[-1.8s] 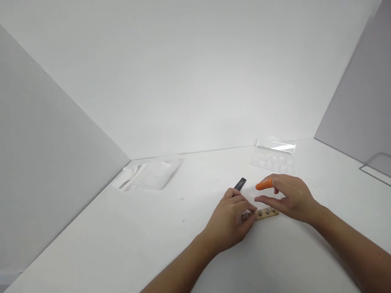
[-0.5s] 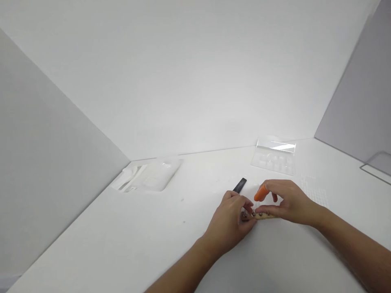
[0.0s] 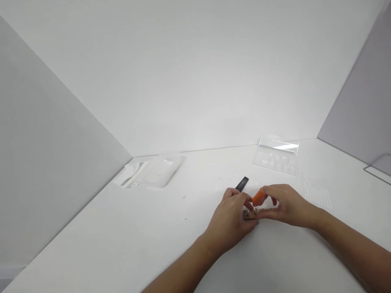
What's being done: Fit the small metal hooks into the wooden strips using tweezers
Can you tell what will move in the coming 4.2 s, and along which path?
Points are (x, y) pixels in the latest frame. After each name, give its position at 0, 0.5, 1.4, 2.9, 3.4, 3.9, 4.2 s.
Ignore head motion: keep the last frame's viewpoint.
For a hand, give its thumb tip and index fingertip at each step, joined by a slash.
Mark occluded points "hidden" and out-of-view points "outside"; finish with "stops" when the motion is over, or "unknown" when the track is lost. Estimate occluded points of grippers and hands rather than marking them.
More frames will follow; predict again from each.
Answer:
wooden strip with metal pegs: (260, 213) (260, 213) (261, 212) (261, 217) (261, 217) (263, 222) (263, 223)
left hand: (252, 221)/(253, 212) (254, 218)/(252, 210) (255, 217)/(258, 215) (255, 221)/(256, 211) (255, 220)/(255, 211) (247, 206)/(249, 207) (247, 206)/(251, 209)
right hand: (256, 215)/(256, 208) (254, 214)/(255, 207) (257, 213)/(258, 209) (264, 224)/(259, 207) (264, 224)/(258, 207) (268, 231)/(259, 209) (268, 230)/(263, 212)

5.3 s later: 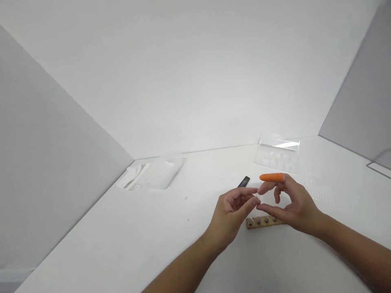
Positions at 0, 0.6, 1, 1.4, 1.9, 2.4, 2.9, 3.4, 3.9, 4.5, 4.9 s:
small clear nail tip: (258, 199) (260, 203) (260, 203) (259, 206) (252, 219) (255, 218) stops
left hand: (261, 197)/(259, 190) (262, 202)/(255, 192) (261, 204)/(256, 202) (251, 205)/(253, 202) (243, 220)/(248, 224) (247, 224)/(246, 231) (250, 219)/(244, 230) (251, 212)/(253, 222) (255, 218)/(256, 223) (259, 220)/(260, 222) (261, 223)/(260, 221)
right hand: (259, 205)/(261, 181) (260, 212)/(259, 185) (262, 211)/(259, 188) (263, 213)/(256, 193) (261, 227)/(253, 193) (260, 230)/(251, 194) (260, 229)/(249, 192) (259, 229)/(254, 202) (260, 228)/(253, 205) (262, 230)/(252, 204) (262, 230)/(250, 202)

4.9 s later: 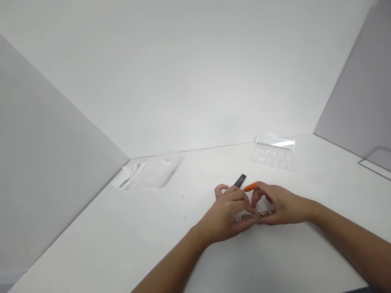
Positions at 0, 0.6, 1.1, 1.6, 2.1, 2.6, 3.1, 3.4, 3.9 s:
small clear nail tip: hidden hidden hidden hidden (274, 191) (267, 183) (254, 196) stops
left hand: (256, 219)/(256, 217) (256, 220)/(252, 222) (255, 216)/(252, 222) (257, 220)/(252, 220) (259, 220)/(251, 213) (244, 200)/(249, 195) (253, 205)/(255, 200) (251, 202)/(253, 205) (250, 200)/(255, 202)
right hand: (257, 225)/(246, 199) (258, 223)/(247, 201) (261, 197)/(257, 181) (277, 179)/(281, 179) (276, 193)/(277, 193) (268, 182)/(266, 183) (255, 191)/(254, 194) (253, 202)/(255, 198) (252, 199)/(252, 198)

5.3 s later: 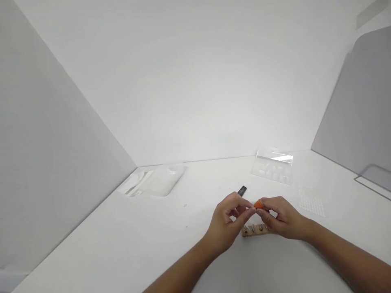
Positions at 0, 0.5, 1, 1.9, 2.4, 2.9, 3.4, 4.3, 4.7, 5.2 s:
black nail file: (235, 199) (235, 199) (235, 202) (240, 198) (242, 200) (245, 196) (245, 196) (244, 198) stops
small clear nail tip: (255, 208) (255, 209) (260, 205) (261, 189) (259, 186) (257, 187) (256, 183) (253, 189) (250, 192) (250, 195)
left hand: (254, 209)/(252, 213) (254, 210)/(253, 214) (240, 202)/(242, 205) (238, 199)/(240, 201) (244, 199)/(250, 195) stops
right hand: (256, 212)/(259, 220) (258, 212)/(268, 221) (266, 208)/(276, 214) (266, 195)/(274, 200) (264, 189)/(269, 198) (260, 188)/(266, 200) (259, 187)/(268, 199) (255, 188)/(265, 199) (254, 190)/(266, 200) (253, 193)/(264, 204)

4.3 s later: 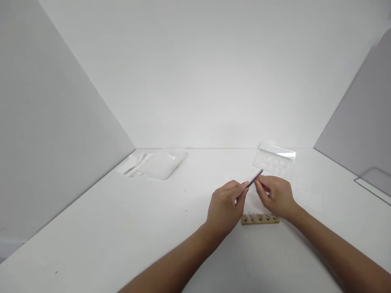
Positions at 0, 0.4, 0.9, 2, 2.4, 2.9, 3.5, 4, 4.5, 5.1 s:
black nail file: (247, 187) (246, 189) (248, 190) (232, 186) (235, 190) stops
small clear nail tip: (255, 180) (253, 183) (252, 186) (259, 180) (255, 185) (254, 189) (254, 197) (256, 195) (259, 201) (259, 212)
left hand: (245, 187)/(252, 184) (246, 188)/(253, 186) (248, 188)/(253, 185) (231, 187)/(238, 185) (246, 187)/(246, 184) (254, 188)/(256, 189) (256, 191)/(250, 185) (257, 194)/(241, 179) (261, 200)/(247, 190) (261, 221)/(257, 212)
right hand: (258, 180)/(267, 191) (257, 181)/(268, 192) (256, 184)/(265, 195) (264, 180)/(272, 192) (261, 183)/(269, 197) (261, 186)/(266, 197) (252, 198)/(259, 182) (257, 202)/(264, 173) (260, 206)/(256, 183) (264, 218)/(254, 193)

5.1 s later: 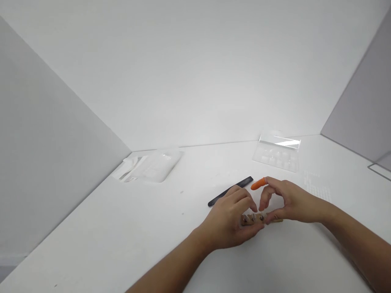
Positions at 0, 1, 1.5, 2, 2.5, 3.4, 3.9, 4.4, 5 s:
left hand: (263, 224)/(258, 214) (261, 222)/(257, 220) (261, 218)/(267, 216) (260, 216)/(267, 218) (261, 217)/(265, 218) (262, 215)/(265, 220) (262, 217)/(266, 219) (265, 215)/(261, 213) (260, 215)/(261, 216)
right hand: (266, 221)/(254, 193) (265, 221)/(253, 193) (264, 223)/(257, 204) (264, 223)/(256, 205) (263, 191)/(258, 194) (262, 191)/(257, 194) (273, 233)/(258, 207) (272, 229)/(257, 207) (271, 228)/(257, 207)

